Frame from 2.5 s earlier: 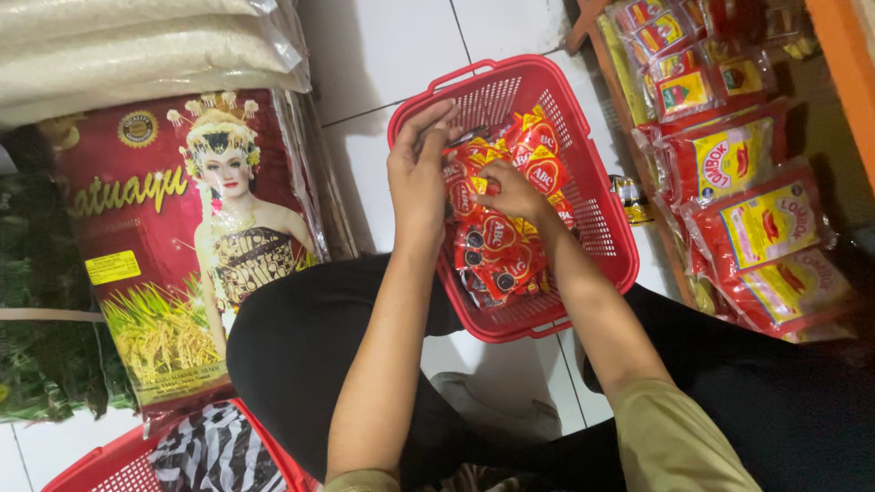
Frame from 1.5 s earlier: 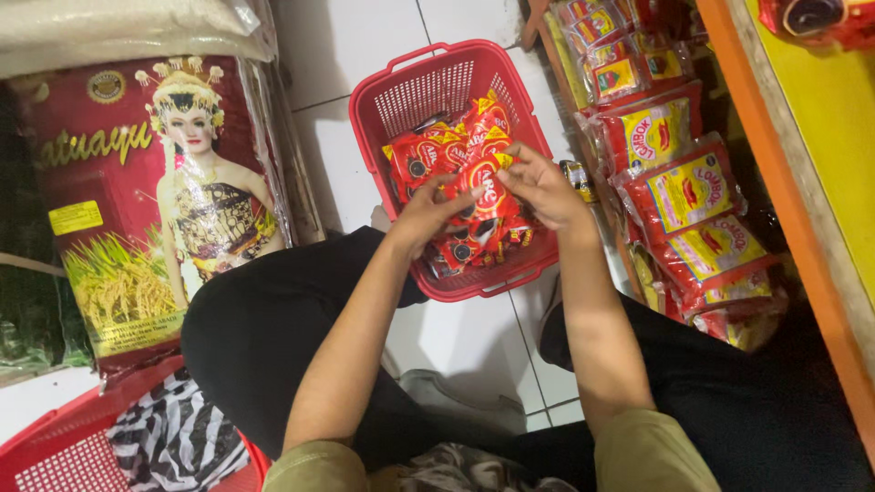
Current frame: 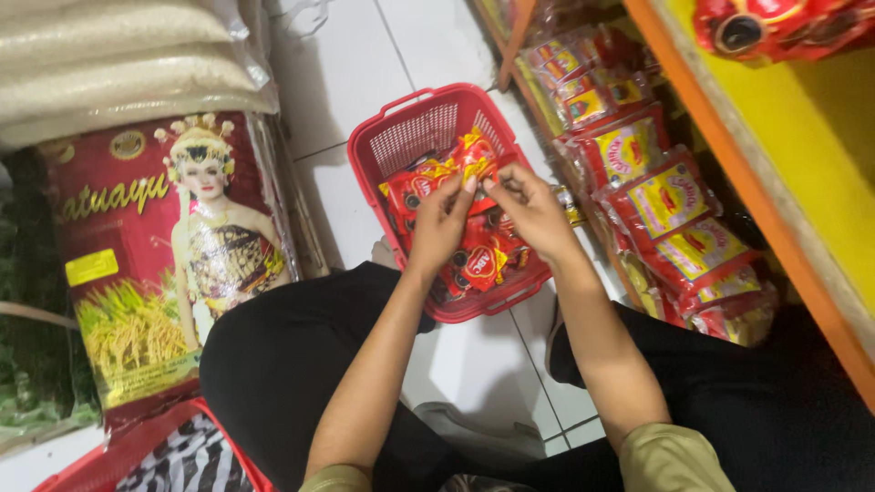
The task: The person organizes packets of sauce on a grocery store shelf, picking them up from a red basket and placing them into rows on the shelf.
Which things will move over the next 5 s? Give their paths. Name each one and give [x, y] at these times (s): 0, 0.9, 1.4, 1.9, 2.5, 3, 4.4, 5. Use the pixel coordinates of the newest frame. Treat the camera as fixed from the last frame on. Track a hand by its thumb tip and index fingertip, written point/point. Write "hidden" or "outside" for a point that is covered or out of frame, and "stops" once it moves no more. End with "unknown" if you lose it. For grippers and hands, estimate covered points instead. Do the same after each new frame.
red ABC sauce pouch: [476, 180] [706, 199] [709, 153] [705, 150] [737, 200] outside outside outside
red ABC sauce pouch: hidden hidden hidden hidden [750, 139] [812, 189] outside outside
left hand: [475, 187]/[483, 175] [720, 132]/[751, 137] [686, 100]/[711, 109] [678, 98]/[703, 111] [729, 139]/[727, 137] [785, 139]/[785, 148] [850, 154]/[842, 133] [873, 160]/outside
right hand: [489, 187]/[490, 187] [817, 121]/[864, 37] outside [808, 68]/[826, 23] [747, 188]/[749, 196] outside outside outside

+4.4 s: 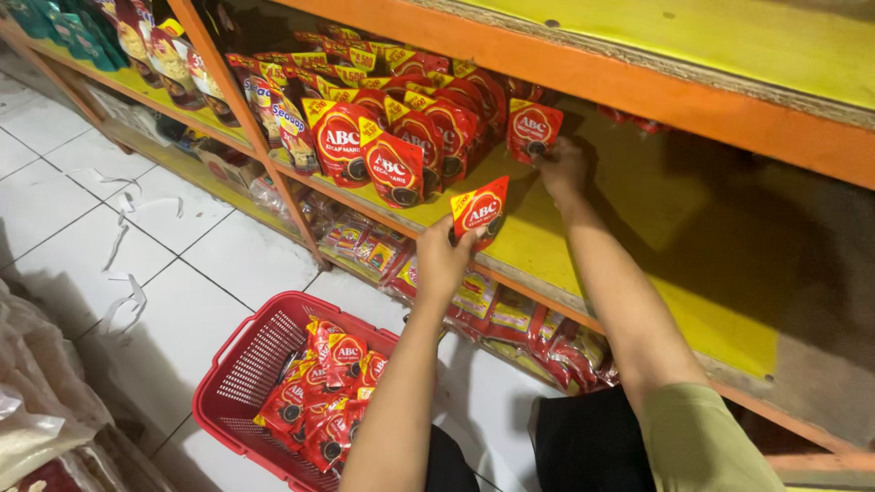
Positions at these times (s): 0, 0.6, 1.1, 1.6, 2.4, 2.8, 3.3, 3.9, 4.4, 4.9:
red ABC sauce pouch: [480, 212] [512, 218] [526, 166] [518, 142] [531, 156] stops
red ABC sauce pouch: hidden hidden hidden hidden hidden hidden hidden [355, 435] [331, 442] [398, 382]
red ABC sauce pouch: hidden hidden hidden hidden hidden [369, 430] [351, 426] [288, 379] [269, 354] [343, 299]
left hand: [482, 230]/[472, 220] [499, 224]/[494, 211] [498, 235]/[486, 200] [507, 243]/[497, 203] [361, 293]/[353, 262] [297, 413]/[282, 384] [324, 403]/[294, 372] [294, 388]/[295, 379] [295, 370]/[289, 347] [339, 291]/[340, 279]
right hand: [535, 158]/[544, 150] [522, 233]/[517, 205] [523, 190]/[530, 175] [520, 167]/[530, 160] [374, 287]/[372, 271] [363, 397]/[359, 381] [345, 416]/[338, 402] [370, 419]/[367, 380] [358, 412]/[350, 394] [426, 316]/[418, 298]

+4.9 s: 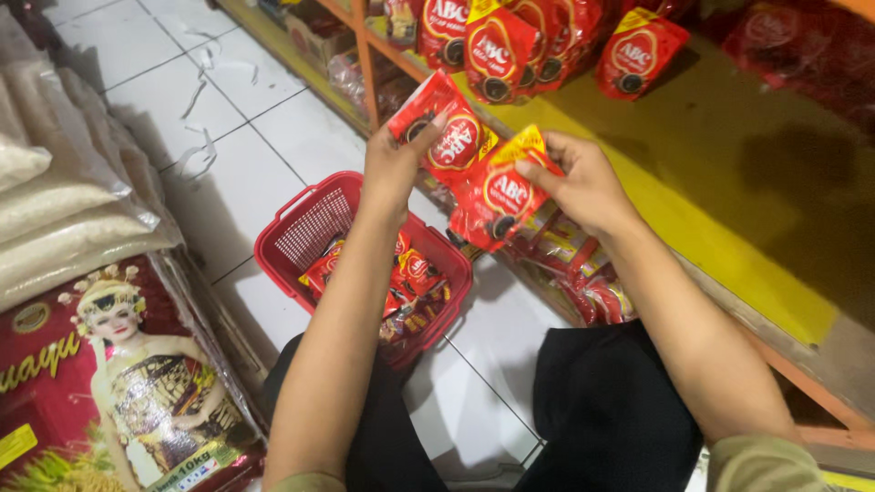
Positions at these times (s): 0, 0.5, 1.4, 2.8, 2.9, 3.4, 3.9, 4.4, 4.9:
red ABC sauce pouch: [502, 191] [541, 151] [577, 155] [634, 50] [634, 47] [663, 19] stops
red ABC sauce pouch: [444, 131] [491, 155] [534, 184] [532, 127] [531, 128] [540, 136] [616, 73] [614, 62] [617, 59]
red ABC sauce pouch: hidden hidden hidden hidden hidden [508, 176] [509, 151] [501, 150] [494, 152]
left hand: [441, 124]/[440, 118] [470, 128]/[489, 127] [533, 150]/[533, 154] [515, 120]/[514, 126] [513, 122]/[512, 127] [512, 130]/[511, 133] [495, 120]/[497, 124] [486, 121]/[489, 124] [479, 124]/[482, 129]
right hand: [518, 167]/[512, 151] [538, 129]/[531, 109] [566, 142]/[564, 135] [610, 84]/[635, 80] [609, 83]/[637, 79] [569, 114]/[574, 122] [598, 92]/[637, 81] [601, 84]/[629, 80] [597, 85]/[627, 77]

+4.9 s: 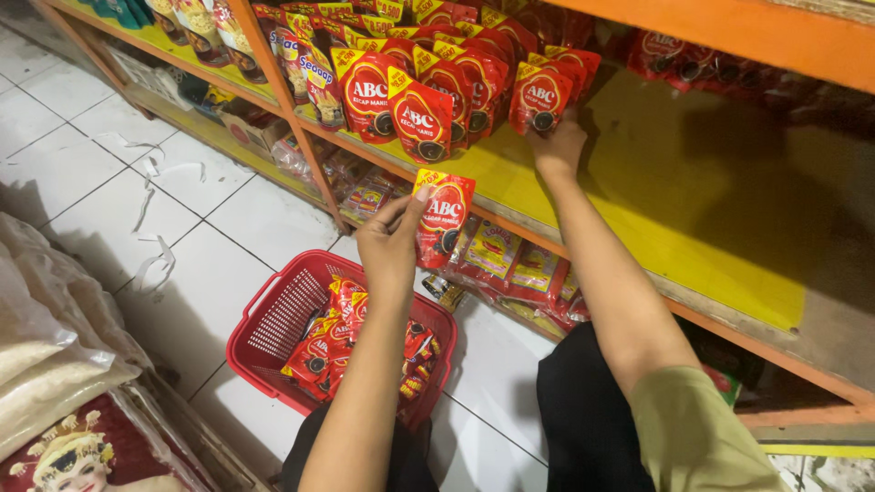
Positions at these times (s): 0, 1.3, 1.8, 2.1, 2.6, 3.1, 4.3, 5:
red ABC sauce pouch: [442, 217] [526, 116] hidden hidden hidden hidden hidden [505, 149]
red ABC sauce pouch: hidden hidden hidden hidden hidden [355, 375] [358, 361] [430, 253]
red ABC sauce pouch: hidden hidden hidden hidden hidden hidden [284, 281] [391, 247]
left hand: [421, 196]/[426, 197] [424, 208]/[438, 203] [361, 270]/[364, 262] [343, 319]/[338, 316] [343, 307]/[342, 303] [329, 306]/[344, 344] [268, 280]/[280, 286] [384, 235]/[395, 249]
right hand: [528, 127]/[553, 115] [522, 135]/[542, 131] [417, 178]/[432, 169] [374, 317]/[372, 309] [405, 349]/[397, 342] [381, 314]/[376, 307] [368, 358]/[378, 345] [456, 220]/[451, 204]

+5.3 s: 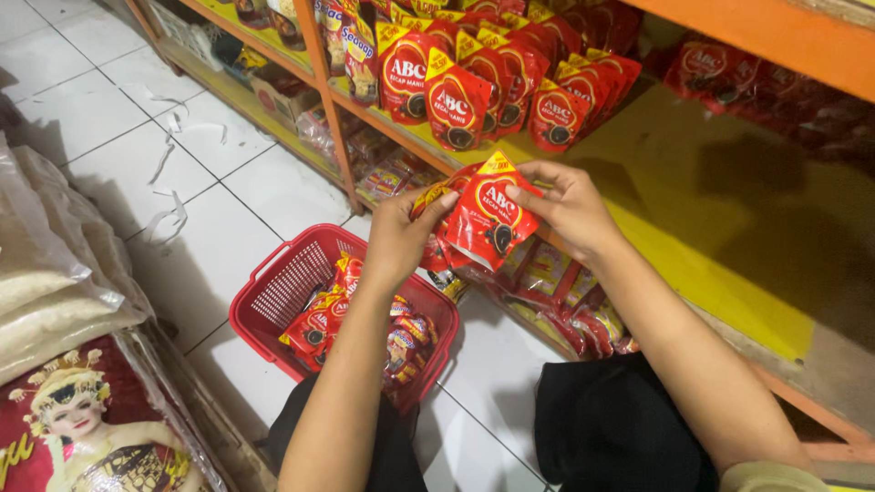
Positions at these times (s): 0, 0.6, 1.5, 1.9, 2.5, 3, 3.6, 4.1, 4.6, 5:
red ABC sauce pouch: [492, 213] [533, 129] [563, 112] [562, 113] [569, 100] [569, 100] hidden hidden hidden hidden
red ABC sauce pouch: [444, 209] [445, 173] [465, 180] [460, 189] [468, 195] [547, 121] [563, 110] [558, 112] [563, 104] [563, 104]
red ABC sauce pouch: hidden hidden hidden hidden [434, 196] [441, 189] [444, 192] [440, 192] [460, 195] [538, 119]
left hand: [452, 196]/[457, 197] [401, 163]/[407, 168] [424, 169]/[430, 173] [420, 175]/[426, 185] [426, 173]/[434, 180] [414, 169]/[426, 182] [417, 173]/[427, 192] [414, 172]/[420, 195] [431, 171]/[442, 176] [412, 166]/[427, 178]
right hand: [511, 191]/[507, 175] [556, 119]/[561, 109] [549, 135]/[581, 120] [548, 135]/[577, 121] [487, 173]/[490, 184] [540, 140]/[563, 130] [544, 135]/[590, 113] [539, 137]/[584, 114] [475, 190]/[475, 191] [548, 125]/[550, 126]

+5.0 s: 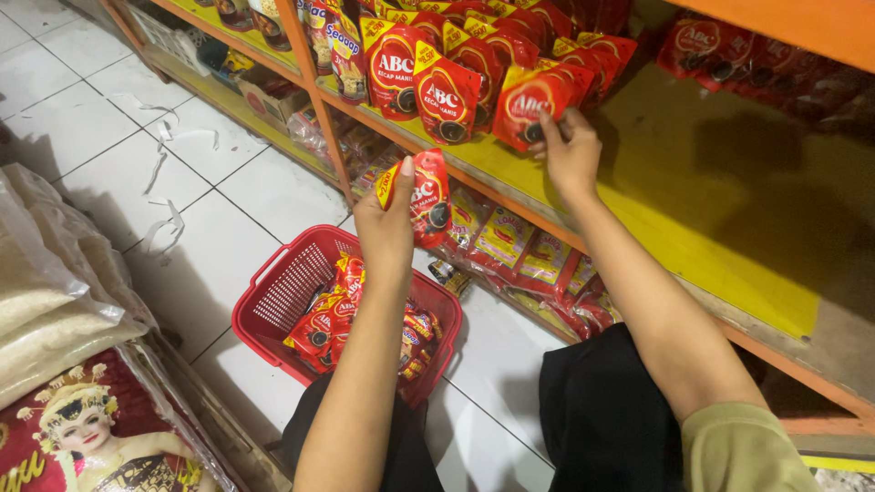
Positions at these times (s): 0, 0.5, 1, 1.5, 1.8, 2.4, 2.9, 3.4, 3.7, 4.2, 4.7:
red ABC sauce pouch: [422, 200] [426, 200] [444, 196] [520, 124] [519, 126] [531, 134] [531, 134] [531, 134] [531, 134] [531, 134] hidden
red ABC sauce pouch: hidden hidden hidden hidden hidden hidden [334, 284] [295, 284] [286, 271] [281, 264] [281, 260]
left hand: [405, 164]/[421, 175] [409, 165]/[425, 181] [430, 167]/[442, 176] [424, 168]/[445, 167] [420, 170]/[440, 172] [312, 260]/[324, 267] [336, 281]/[335, 280] [293, 273]/[292, 280] [280, 263]/[285, 264] [273, 253]/[284, 259] [275, 252]/[277, 248]
right hand: [541, 115]/[543, 117] [519, 138]/[549, 122] [460, 196]/[447, 181] [524, 134]/[526, 137] [525, 135]/[563, 115] [365, 282]/[353, 267] [395, 303]/[382, 289] [335, 293]/[322, 287] [361, 282]/[368, 258] [361, 295]/[370, 282] [357, 301]/[372, 290]

